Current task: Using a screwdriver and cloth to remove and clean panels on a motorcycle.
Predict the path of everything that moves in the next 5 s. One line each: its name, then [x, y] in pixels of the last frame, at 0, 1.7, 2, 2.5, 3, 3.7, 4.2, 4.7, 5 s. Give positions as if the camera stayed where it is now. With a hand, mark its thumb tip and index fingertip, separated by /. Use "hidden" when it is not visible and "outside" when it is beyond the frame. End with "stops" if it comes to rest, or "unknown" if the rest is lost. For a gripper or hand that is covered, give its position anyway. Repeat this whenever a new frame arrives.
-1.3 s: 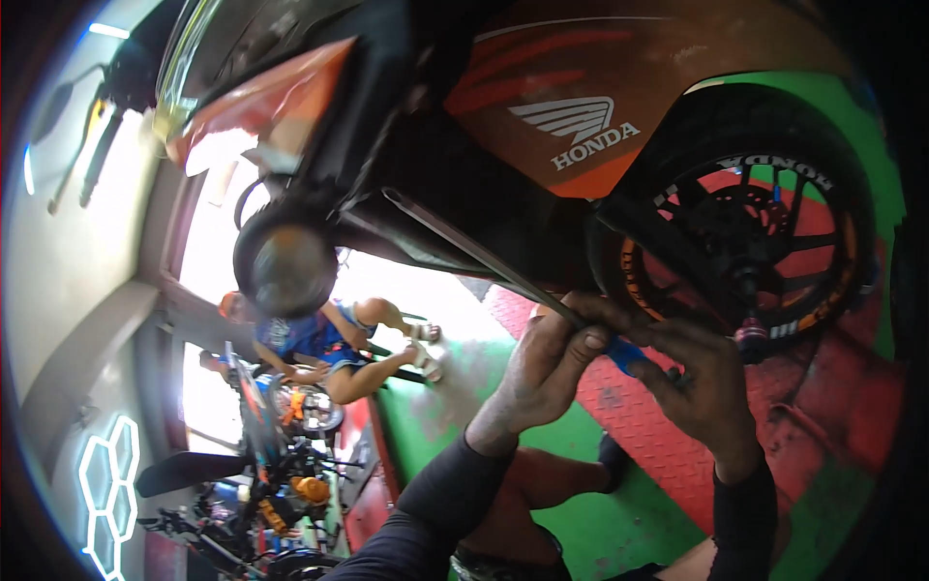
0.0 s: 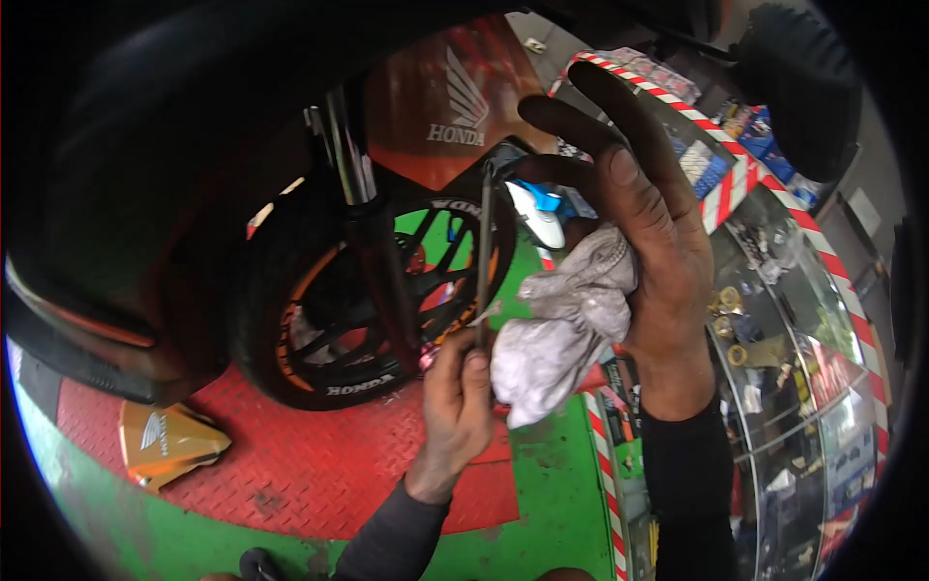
blue-handled screwdriver: [482, 298] [387, 376] [403, 444] [375, 478] [401, 536] stops
dirty white cloth: [563, 322] [494, 323] [357, 283] [371, 278] [418, 301] [467, 285] [439, 283] [454, 270] [488, 301]
left hand: [472, 357]/[482, 335] [443, 390]/[457, 406] [412, 449]/[394, 447] [373, 482]/[377, 474] [339, 158]/[361, 114] [445, 32]/[492, 41] [423, 65]/[434, 54] [410, 35]/[437, 23] [384, 50]/[430, 54]
right hand: [618, 146]/[564, 81] [597, 77]/[552, 37] [507, 15]/outside [454, 14]/outside [544, 48]/[507, 30] [558, 49]/[513, 36] [525, 45]/[501, 28] [530, 20]/[497, 12] [528, 36]/[496, 41]

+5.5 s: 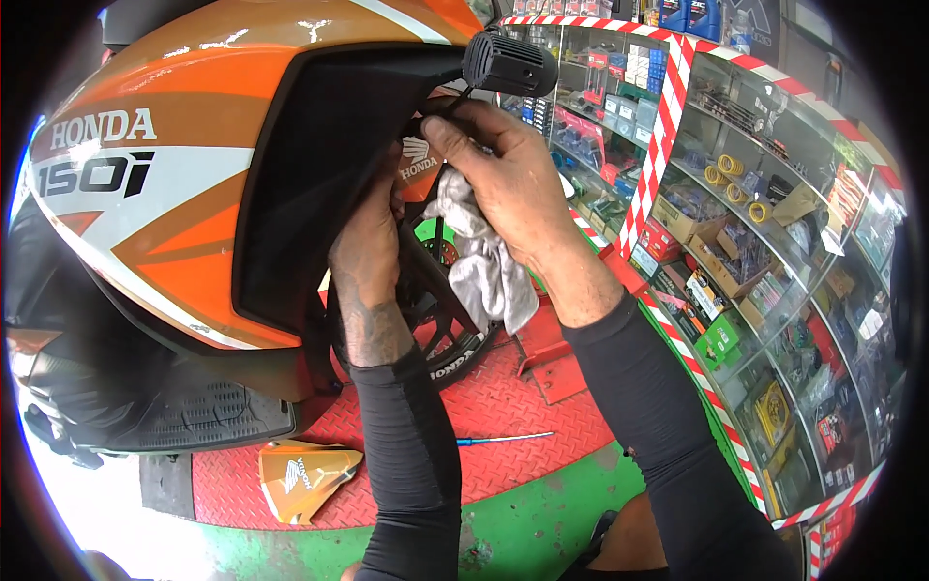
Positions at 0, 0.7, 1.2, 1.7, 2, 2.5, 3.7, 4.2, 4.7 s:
dirty white cloth: [482, 259] [508, 238] [498, 246] [478, 250] [456, 248] [438, 206] [615, 420] [745, 494] [784, 322]
left hand: [383, 149]/[398, 161] [399, 144]/[413, 140] [409, 146]/[421, 140] [399, 144]/[420, 144] [399, 146]/[405, 135] [363, 163]/[372, 139] [484, 464]/[502, 472] outside outside
right hand: [433, 122]/[428, 124] [438, 98]/[445, 141] [428, 117]/[449, 163] [434, 118]/[439, 119] [429, 125]/[420, 124] [474, 111]/[455, 111] [619, 385]/[607, 397] [747, 443]/[737, 460] [768, 283]/[767, 301]

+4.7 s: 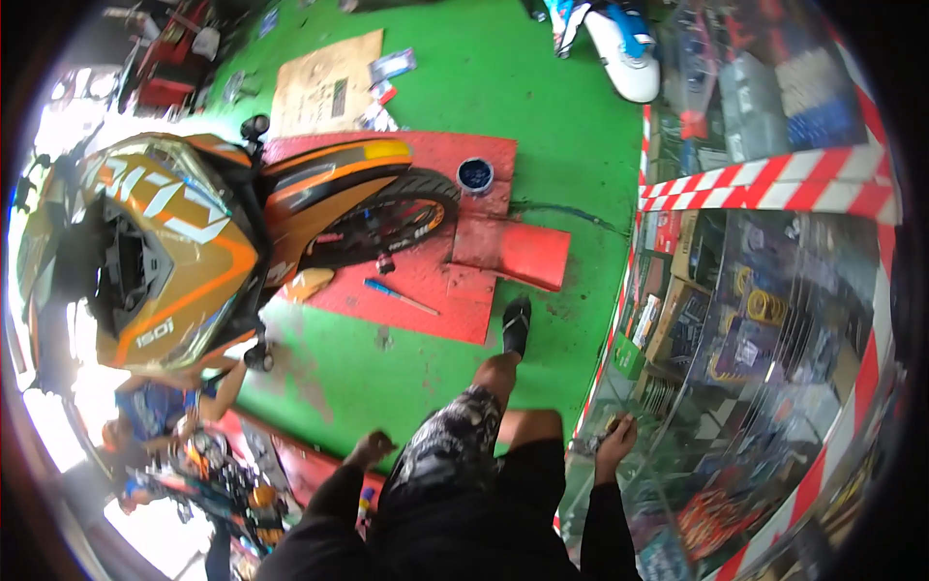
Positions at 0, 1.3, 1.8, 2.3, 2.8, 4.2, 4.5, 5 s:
dirty white cloth: [586, 443] [609, 76] [344, 113] [330, 166] [302, 192] hidden [316, 195] [301, 180]
left hand: [385, 453]/[375, 450] [430, 221]/[404, 264] [359, 177]/[315, 234] [369, 281]/[333, 317] [343, 284]/[323, 321] [238, 195]/[232, 205] [240, 189]/[234, 203] [250, 193]/[243, 207]
right hand: [629, 415]/[615, 417] [564, 59]/[570, 66] [312, 136]/[315, 141] [303, 180]/[302, 189] [261, 191]/[242, 206] [236, 187]/[230, 215] [232, 191]/[228, 220] [225, 185]/[221, 213]

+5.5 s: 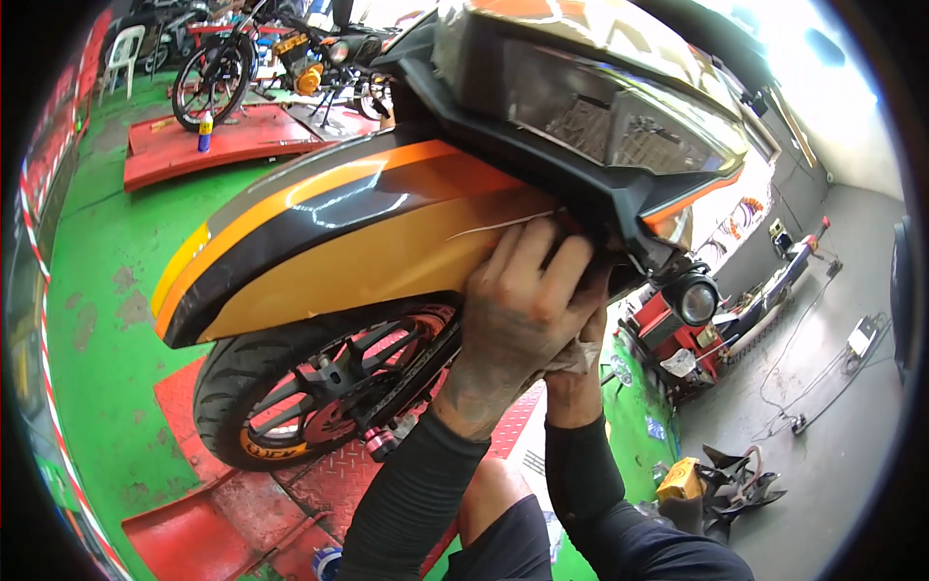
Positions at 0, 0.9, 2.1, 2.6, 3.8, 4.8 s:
dirty white cloth: [573, 357] [549, 335] [536, 344] [557, 336] [545, 338] [556, 330]
left hand: [592, 274]/[582, 252] [544, 269]/[555, 247] stops
right hand: [601, 273]/[570, 246] [570, 265]/[579, 243] [578, 268]/[581, 243] [582, 274]/[584, 247] [579, 260]/[580, 236] [585, 271]/[585, 250]

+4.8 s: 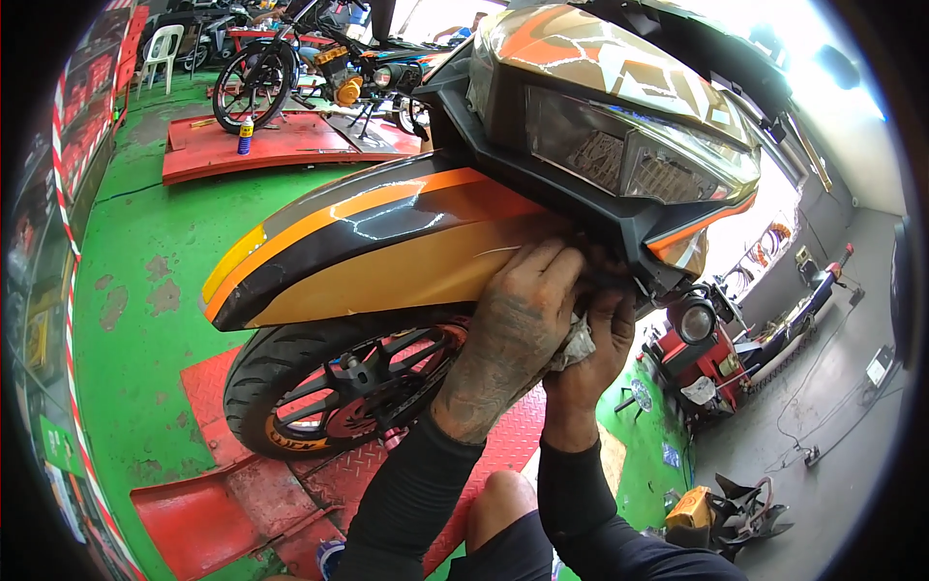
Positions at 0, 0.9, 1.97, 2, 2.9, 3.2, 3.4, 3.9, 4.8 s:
dirty white cloth: [575, 344] [573, 335] [571, 339] [572, 337] [572, 346] [568, 384] [559, 420] [550, 481] [608, 369]
left hand: [571, 285]/[573, 272] [569, 282]/[574, 268] [571, 289]/[578, 263] [573, 289]/[579, 261] [572, 286]/[585, 252] [589, 273]/[587, 254] [598, 289]/[588, 272] [561, 302]/[550, 297] [206, 449]/[196, 449]
right hand: [605, 291]/[606, 272] [607, 282]/[603, 251] [618, 291]/[607, 255] [621, 292]/[609, 255] [640, 314]/[622, 289] [638, 336]/[615, 308] [621, 374]/[596, 361] [547, 427]/[537, 425] [660, 339]/[661, 319]

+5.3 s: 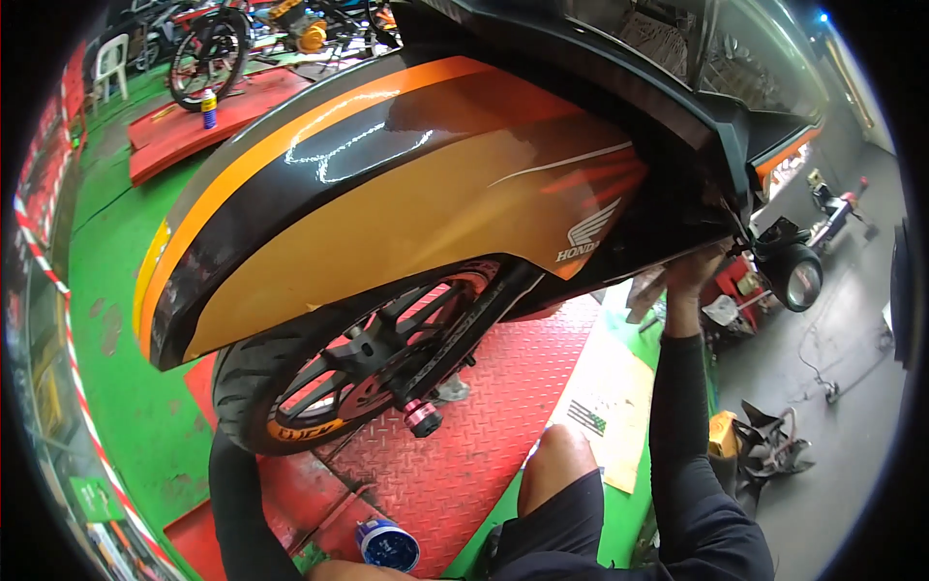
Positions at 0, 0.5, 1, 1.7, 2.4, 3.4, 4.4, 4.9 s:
blue-handled screwdriver: hidden [187, 360] [298, 363] [608, 336] [563, 348] [568, 351] [557, 356] [569, 363]
dirty white cloth: [647, 292] [649, 328] [454, 565] [561, 441] [582, 368] [593, 363] [583, 374] [603, 367]
left hand: [283, 392]/[280, 373] [173, 364]/[165, 357] [452, 554]/[415, 545] [595, 397]/[566, 359] [525, 429]/[520, 384] [527, 425]/[524, 382] [517, 429]/[512, 391] [540, 440]/[532, 395]
right hand: [731, 242]/[706, 203] [706, 275]/[712, 247] [438, 562]/[391, 518] [595, 362]/[555, 372] [619, 286]/[591, 263] [627, 287]/[601, 263] [616, 292]/[593, 276] [626, 291]/[604, 273]

